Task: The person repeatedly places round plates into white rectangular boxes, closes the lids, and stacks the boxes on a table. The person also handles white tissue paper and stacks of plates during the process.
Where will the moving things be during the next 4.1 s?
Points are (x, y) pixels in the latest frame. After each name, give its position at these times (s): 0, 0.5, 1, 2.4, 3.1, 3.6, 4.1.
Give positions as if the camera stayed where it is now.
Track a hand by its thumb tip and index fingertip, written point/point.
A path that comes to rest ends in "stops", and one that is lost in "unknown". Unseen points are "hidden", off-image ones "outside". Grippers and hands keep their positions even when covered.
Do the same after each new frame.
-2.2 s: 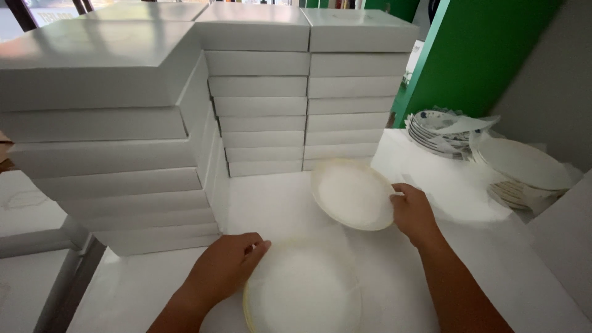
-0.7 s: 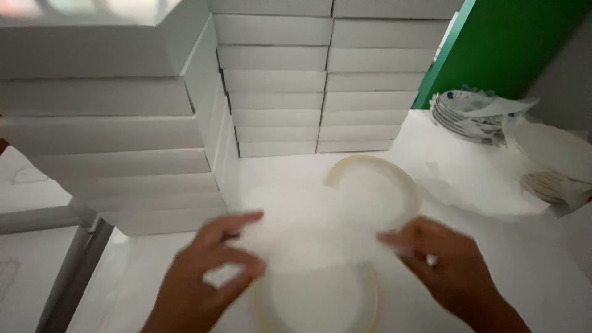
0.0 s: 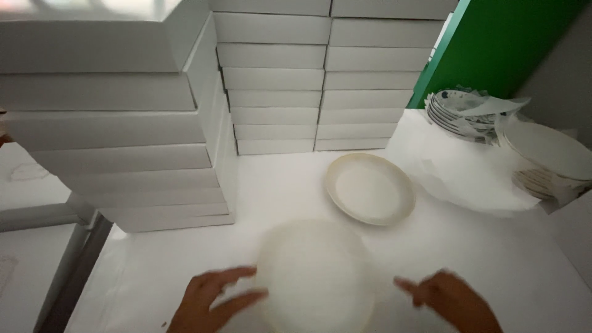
white plate with yellow rim: (369, 189) (369, 189) (369, 189) (368, 186) (347, 210) (318, 264) (314, 277)
white tissue paper sheet: (319, 273) (310, 270) (306, 277) (313, 280) (308, 286) hidden hidden
left hand: (257, 317)/(259, 281) (318, 304)/(304, 234) outside/(272, 238) (260, 249)/(258, 252) (249, 254)/(246, 265) stops
right hand: (420, 320)/(404, 294) (307, 281)/(319, 231) (315, 306)/(342, 236) (407, 199)/(399, 202) (388, 204)/(379, 211) (361, 232)/(353, 246) (353, 242)/(346, 255)

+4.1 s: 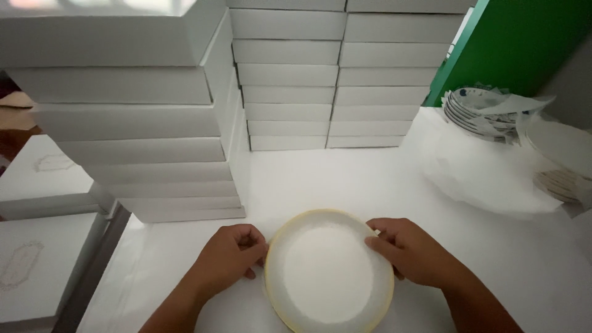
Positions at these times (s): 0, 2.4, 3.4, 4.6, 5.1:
white plate with yellow rim: (328, 272) (318, 265) stops
white box with gold emblem: (54, 163) (9, 152) (381, 65) (333, 144) (316, 172)
left hand: (264, 247)/(263, 256) (68, 176)/(34, 165) (195, 116)/(192, 73) (284, 167)/(280, 148) (307, 198)/(310, 169)
right hand: (368, 239)/(360, 252) (384, 203)/(381, 213) (480, 140)/(484, 94) (389, 142)/(390, 143) (327, 206)/(398, 159)

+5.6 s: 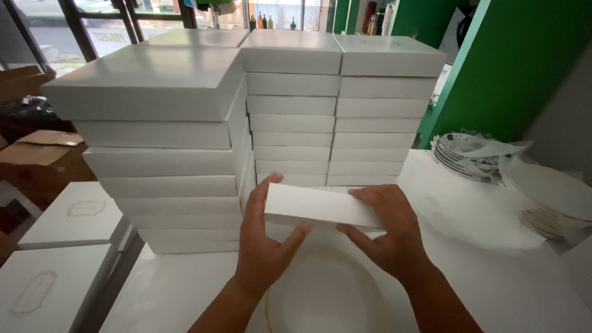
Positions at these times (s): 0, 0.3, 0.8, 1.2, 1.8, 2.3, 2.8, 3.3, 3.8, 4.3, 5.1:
white box with gold emblem: (324, 205) (318, 207) (325, 225) (323, 227) (333, 211) (336, 219) (333, 214) (329, 210) (334, 210) (350, 216) (340, 212)
left hand: (306, 223)/(273, 178) (300, 220)/(276, 190) (316, 247)/(299, 203) (314, 249)/(303, 207) (289, 206)/(295, 199) (288, 205)/(274, 221) (288, 205)/(270, 234) (271, 197)/(279, 219) (319, 229)/(274, 195) (281, 228)/(292, 209) (290, 243)/(325, 209)
right hand: (340, 228)/(351, 194) (348, 221)/(344, 197) (338, 247)/(338, 216) (346, 260)/(339, 226) (353, 238)/(362, 197) (376, 201)/(363, 201) (356, 227)/(375, 190) (403, 204)/(387, 181) (393, 195)/(383, 200) (408, 189)/(401, 195) (378, 284)/(393, 302)

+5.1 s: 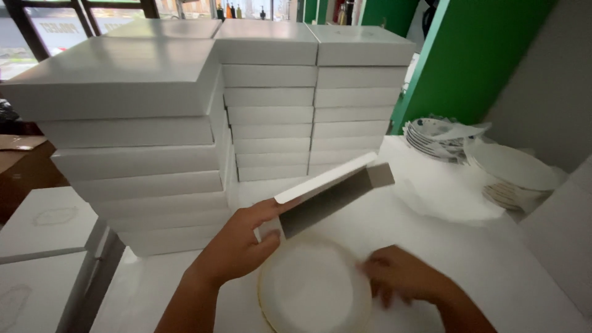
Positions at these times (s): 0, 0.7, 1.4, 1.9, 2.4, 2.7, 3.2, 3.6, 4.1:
white plate with yellow rim: (314, 290) (366, 311) (412, 274) hidden hidden hidden hidden (327, 220) (330, 205)
white box with gold emblem: (319, 199) (328, 210) (353, 218) (374, 227) (350, 244) (352, 239) (340, 237) (325, 230) (324, 224)
left hand: (273, 232)/(305, 197) (295, 255)/(323, 230) (334, 288)/(369, 242) (352, 309)/(350, 308) (322, 230)/(304, 209) (324, 234)/(306, 211) (306, 235)/(321, 243) (256, 196)/(255, 215) (281, 225)/(270, 196)
right hand: (358, 264)/(372, 279) outside/(415, 314) (432, 306)/(434, 285) (420, 273)/(420, 255) (411, 286)/(403, 248) (419, 264)/(398, 250) (374, 241)/(398, 169) (345, 239)/(359, 203) (337, 235)/(382, 195)

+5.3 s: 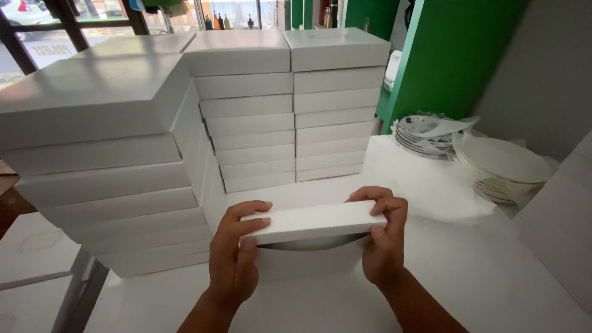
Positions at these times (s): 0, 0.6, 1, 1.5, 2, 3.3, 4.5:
white box with gold emblem: (311, 245) (308, 244) (302, 240) (306, 237) (315, 236) (309, 233) (307, 233)
left hand: (248, 235)/(268, 224) (287, 252)/(267, 218) (241, 227)/(270, 216) (279, 237)/(269, 218) (277, 234)/(276, 221) stops
right hand: (373, 231)/(376, 215) (364, 230)/(369, 214) (351, 221)/(361, 209) (345, 224)/(362, 208) (386, 215)/(374, 210) (377, 207)/(374, 203) (370, 213)/(368, 208)

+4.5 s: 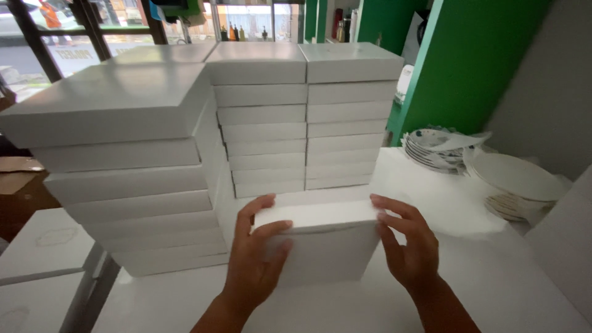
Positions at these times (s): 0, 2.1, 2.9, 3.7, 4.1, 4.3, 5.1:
white box with gold emblem: (318, 240) (318, 314) (466, 188) outside outside outside outside
right hand: (381, 224)/(380, 218) outside/(375, 318) (579, 247)/outside outside outside outside outside

